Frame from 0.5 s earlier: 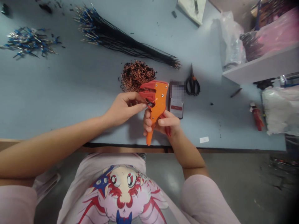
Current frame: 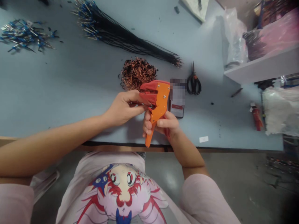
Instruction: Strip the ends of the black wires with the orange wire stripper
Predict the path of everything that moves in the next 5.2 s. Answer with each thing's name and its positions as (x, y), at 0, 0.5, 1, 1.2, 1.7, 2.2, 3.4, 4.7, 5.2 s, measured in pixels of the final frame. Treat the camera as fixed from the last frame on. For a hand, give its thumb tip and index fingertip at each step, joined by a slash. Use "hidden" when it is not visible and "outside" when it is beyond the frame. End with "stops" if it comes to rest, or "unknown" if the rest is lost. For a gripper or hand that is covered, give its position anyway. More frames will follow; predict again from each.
orange wire stripper: (159, 105) (160, 105) (160, 105) (160, 105) (157, 98) (173, 91) (162, 101) (159, 100) (179, 92)
short black wire: (147, 107) (147, 107) (148, 109) (148, 109) (147, 100) (138, 89) (141, 87) (140, 90) (146, 100)
left hand: (147, 107)/(151, 105) (147, 108)/(151, 108) (149, 109)/(152, 107) (150, 109)/(153, 108) (145, 103)/(146, 102) (137, 90)/(136, 91) (138, 88)/(137, 90) (138, 91)/(137, 95) (141, 101)/(142, 103)
right hand: (158, 122)/(147, 119) (157, 119)/(150, 120) (157, 118)/(153, 121) (156, 117)/(154, 123) (157, 102)/(151, 109) (174, 100)/(162, 98) (151, 120)/(150, 112) (151, 114)/(155, 120) (156, 107)/(160, 102)

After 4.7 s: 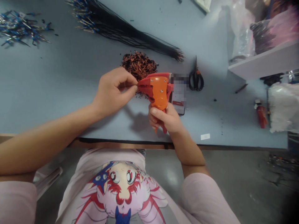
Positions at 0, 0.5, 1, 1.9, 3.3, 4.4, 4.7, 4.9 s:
orange wire stripper: (159, 96) (180, 87) (170, 91) (164, 93) (163, 96) (175, 90) (187, 83) (181, 83)
short black wire: (139, 86) (145, 96) (143, 90) (137, 77) (141, 87) (136, 79) (134, 76) (136, 79)
left hand: (137, 86)/(136, 90) (140, 97)/(141, 99) (136, 98)/(134, 101) (135, 78)/(131, 82) (137, 87)/(137, 92) (140, 103)/(134, 106) (128, 72)/(128, 76) (132, 77)/(132, 81)
right hand: (150, 111)/(155, 117) (156, 104)/(160, 98) (153, 109)/(157, 107) (157, 109)/(151, 104) (155, 111)/(158, 118) (154, 107)/(159, 105) (170, 95)/(170, 89) (165, 101)/(166, 90)

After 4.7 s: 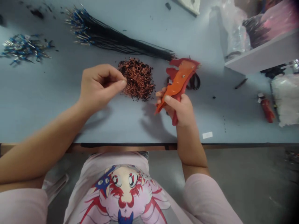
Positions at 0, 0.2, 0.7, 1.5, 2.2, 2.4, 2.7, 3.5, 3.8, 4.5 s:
orange wire stripper: (179, 83) (173, 84) (173, 85) (162, 93) (154, 91) (154, 93) (155, 100) (153, 103) (153, 102) (153, 100)
short black wire: (128, 82) (130, 84) (133, 88) (127, 73) (131, 76) (135, 88) (143, 100) (141, 105) (143, 106) (143, 104)
left hand: (122, 78)/(122, 82) (126, 83)/(126, 86) (129, 89)/(131, 91) (127, 76)/(125, 75) (132, 79)/(125, 80) (137, 88)/(130, 90) (143, 102)/(139, 101) (146, 107)/(146, 104) (146, 109)/(146, 106) (143, 103)/(145, 101)
right hand: (163, 96)/(164, 90) (160, 102)/(161, 92) (158, 100)/(160, 93) (155, 115)/(150, 98) (151, 104)/(143, 99) (155, 104)/(142, 100) (154, 114)/(143, 109) (156, 125)/(143, 117) (152, 121)/(147, 117) (151, 114)/(148, 115)

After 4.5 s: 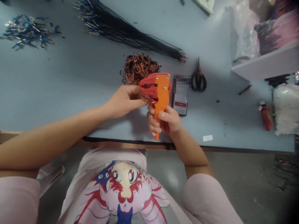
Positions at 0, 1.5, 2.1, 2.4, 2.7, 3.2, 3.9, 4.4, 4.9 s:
orange wire stripper: (162, 98) (168, 96) (168, 97) (167, 97) (169, 97) (174, 92) (170, 98) (168, 99) (165, 98)
short black wire: (150, 101) (145, 82) (146, 85) (145, 87) (146, 88) (143, 78) (146, 83) (145, 85) (143, 87)
left hand: (151, 101)/(152, 99) (142, 83)/(141, 85) (143, 86)/(142, 89) (141, 88)/(141, 92) (141, 88)/(142, 93) (138, 81)/(140, 83) (142, 84)/(142, 88) (140, 85)/(143, 89) (139, 87)/(139, 92)
right hand: (159, 113)/(154, 114) (155, 114)/(154, 107) (157, 111)/(158, 115) (158, 111)/(161, 118) (159, 111)/(163, 120) (168, 112)/(157, 104) (160, 118)/(153, 113) (156, 117)/(153, 115) (157, 109)/(158, 119)

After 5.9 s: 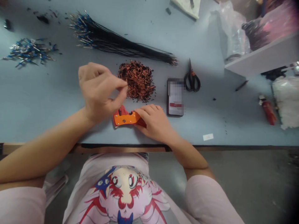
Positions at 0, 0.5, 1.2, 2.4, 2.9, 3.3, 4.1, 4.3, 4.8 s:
orange wire stripper: (131, 118) (134, 119) (134, 119) (134, 119) (134, 119) (131, 120) (153, 97) (154, 95) (155, 99)
short black wire: (130, 85) (144, 105) (139, 100) (102, 39) (134, 67) (115, 53) (138, 88) (135, 87) (145, 102)
left hand: (125, 84)/(124, 86) (138, 105)/(137, 107) (136, 99)/(135, 99) (103, 51)/(92, 46) (128, 77)/(123, 80) (116, 68)/(112, 68) (132, 90)/(133, 91) (130, 90)/(132, 90) (141, 103)/(144, 103)
right hand: (137, 124)/(134, 113) (150, 108)/(148, 108) (156, 103)/(150, 93) (164, 98)/(162, 100) (152, 102)/(149, 101) (138, 130)/(136, 112) (154, 112)/(143, 106) (155, 114)/(144, 106) (160, 118)/(145, 113)

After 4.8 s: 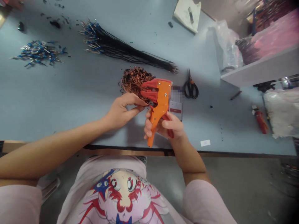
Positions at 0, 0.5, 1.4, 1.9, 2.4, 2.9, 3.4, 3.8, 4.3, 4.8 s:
orange wire stripper: (161, 105) (159, 107) (160, 99) (162, 98) (161, 100) (160, 102) (161, 101) (158, 103) (161, 102) (161, 103)
short black wire: (148, 106) (149, 109) (144, 103) (133, 88) (135, 88) (137, 89) (138, 88) (138, 88) (139, 89) (140, 94)
left hand: (144, 107)/(147, 107) (144, 109)/(149, 110) (139, 103)/(141, 104) (129, 88)/(127, 89) (131, 88)/(131, 90) (136, 89)/(131, 92) (134, 89)/(134, 92) (134, 89)/(134, 91) (136, 90)/(136, 92) (137, 93)/(136, 96)
right hand: (163, 123)/(147, 117) (161, 123)/(148, 121) (166, 107)/(153, 112) (160, 111)/(150, 107) (157, 118)/(148, 112) (153, 116)/(148, 113) (156, 112)/(153, 115) (158, 119)/(147, 115) (156, 114)/(150, 117) (156, 114)/(155, 121)

